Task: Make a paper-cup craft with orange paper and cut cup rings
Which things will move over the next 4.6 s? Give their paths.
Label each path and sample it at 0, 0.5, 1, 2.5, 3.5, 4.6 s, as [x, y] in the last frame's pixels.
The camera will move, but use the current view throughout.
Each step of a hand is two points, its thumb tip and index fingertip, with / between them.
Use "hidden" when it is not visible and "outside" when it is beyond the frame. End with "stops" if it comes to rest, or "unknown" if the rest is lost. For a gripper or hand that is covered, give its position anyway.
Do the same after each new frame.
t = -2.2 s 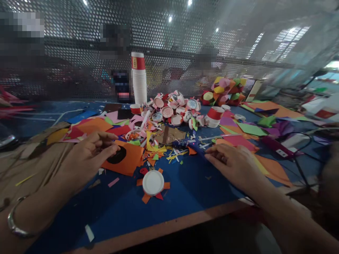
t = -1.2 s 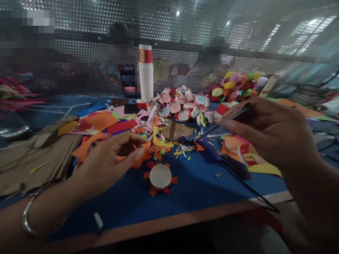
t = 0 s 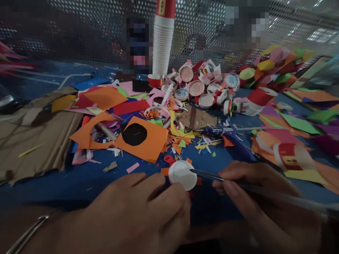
translucent pen with black tip: [257, 190] [237, 191] [234, 190] [235, 198] [240, 196] [234, 179]
right hand: [223, 181]/[220, 179] [218, 192]/[206, 183] [211, 181]/[201, 179] [219, 193]/[210, 191] [218, 185]/[212, 183] [205, 171]/[206, 183]

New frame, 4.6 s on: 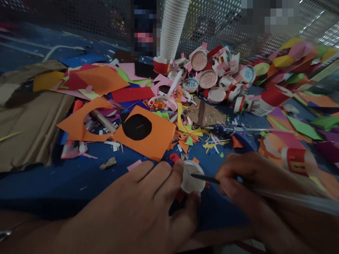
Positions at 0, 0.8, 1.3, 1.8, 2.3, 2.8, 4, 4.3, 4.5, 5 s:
translucent pen with black tip: [262, 192] [261, 194] [268, 200] [267, 194] [259, 187] [256, 187] stops
left hand: [188, 228]/[194, 194] [188, 237]/[193, 197] [188, 249]/[199, 193] [187, 247]/[195, 197] [191, 227]/[194, 195] [191, 225]/[194, 194] [188, 226]/[195, 195] [190, 223]/[194, 194] [189, 225]/[194, 194] [191, 232]/[193, 193]
right hand: [222, 177]/[224, 192] [222, 176]/[222, 192] [233, 183]/[229, 202] [229, 177]/[231, 197] [224, 171]/[223, 186] [221, 171]/[222, 189] [220, 170]/[222, 188] [220, 170]/[223, 188] [219, 171]/[219, 186] [210, 175]/[207, 185]

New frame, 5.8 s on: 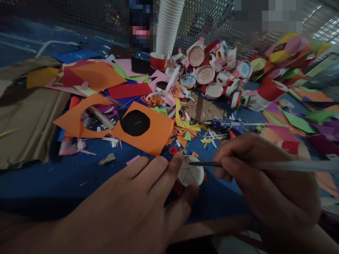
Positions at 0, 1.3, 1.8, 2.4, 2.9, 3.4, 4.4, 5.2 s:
translucent pen with black tip: [262, 166] [258, 176] [258, 177] [258, 177] [259, 175] [259, 175] [260, 176] [289, 156]
left hand: [187, 236]/[193, 182] [184, 215]/[191, 187] [182, 219]/[193, 189] [184, 220]/[193, 188] [182, 219]/[193, 188] [183, 226]/[195, 187] [182, 234]/[195, 186] [169, 245]/[193, 187]
right hand: [224, 156]/[220, 169] [225, 163]/[224, 177] [223, 165]/[226, 179] [225, 163]/[224, 177] [223, 162]/[222, 174] [221, 163]/[220, 176] [223, 161]/[223, 179] [230, 153]/[232, 175]

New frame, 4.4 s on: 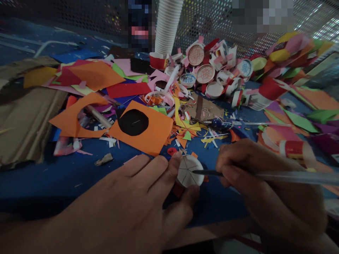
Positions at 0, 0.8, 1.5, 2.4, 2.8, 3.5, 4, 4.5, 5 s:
translucent pen with black tip: [264, 176] [296, 155] [261, 153] [259, 150] [261, 156] [260, 164] [262, 162] [262, 162] [258, 159]
left hand: [182, 239]/[195, 188] [169, 250]/[193, 188] [178, 214]/[193, 189] [178, 218]/[193, 188] [177, 216]/[192, 188] [184, 221]/[196, 185] [182, 232]/[194, 187] [181, 221]/[193, 189] [181, 215]/[193, 189]
right hand: [224, 161]/[225, 180] [231, 152]/[235, 176] [215, 152]/[214, 167] [217, 147]/[213, 163] [216, 148]/[215, 160] [216, 157]/[215, 170] [216, 158]/[214, 171] [216, 157]/[215, 171] [215, 150]/[212, 163]

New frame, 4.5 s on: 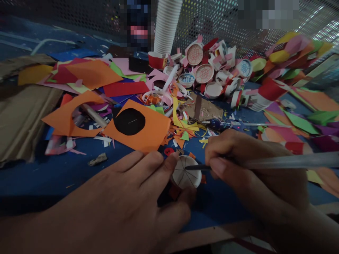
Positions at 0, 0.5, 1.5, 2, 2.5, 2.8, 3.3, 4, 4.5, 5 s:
translucent pen with black tip: [261, 164] [256, 160] [258, 164] [257, 162] [256, 156] [257, 156] [255, 156] [252, 162] stops
left hand: [176, 224]/[189, 191] [176, 218]/[189, 191] [176, 214]/[189, 189] [180, 221]/[192, 188] [179, 221]/[191, 189] [181, 223]/[190, 190] [178, 210]/[190, 189] [176, 209]/[189, 188] [176, 207]/[190, 188] [179, 216]/[192, 187]
right hand: [212, 158]/[211, 173] [212, 151]/[208, 164] [212, 154]/[209, 168] [211, 156]/[211, 171] [215, 151]/[212, 167] [214, 149]/[209, 164] [215, 150]/[212, 165] [209, 151]/[206, 164] [209, 153]/[208, 166] [208, 157]/[208, 173]

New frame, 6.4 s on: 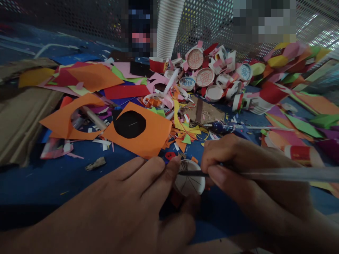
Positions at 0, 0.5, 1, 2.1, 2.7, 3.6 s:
translucent pen with black tip: [257, 174] [261, 169] [256, 175] [260, 173] [258, 170] [263, 167]
right hand: [213, 167]/[210, 183] [215, 164]/[220, 183] [211, 167]/[210, 183] [215, 167]/[216, 181] [213, 162]/[212, 175] [214, 161]/[213, 175]

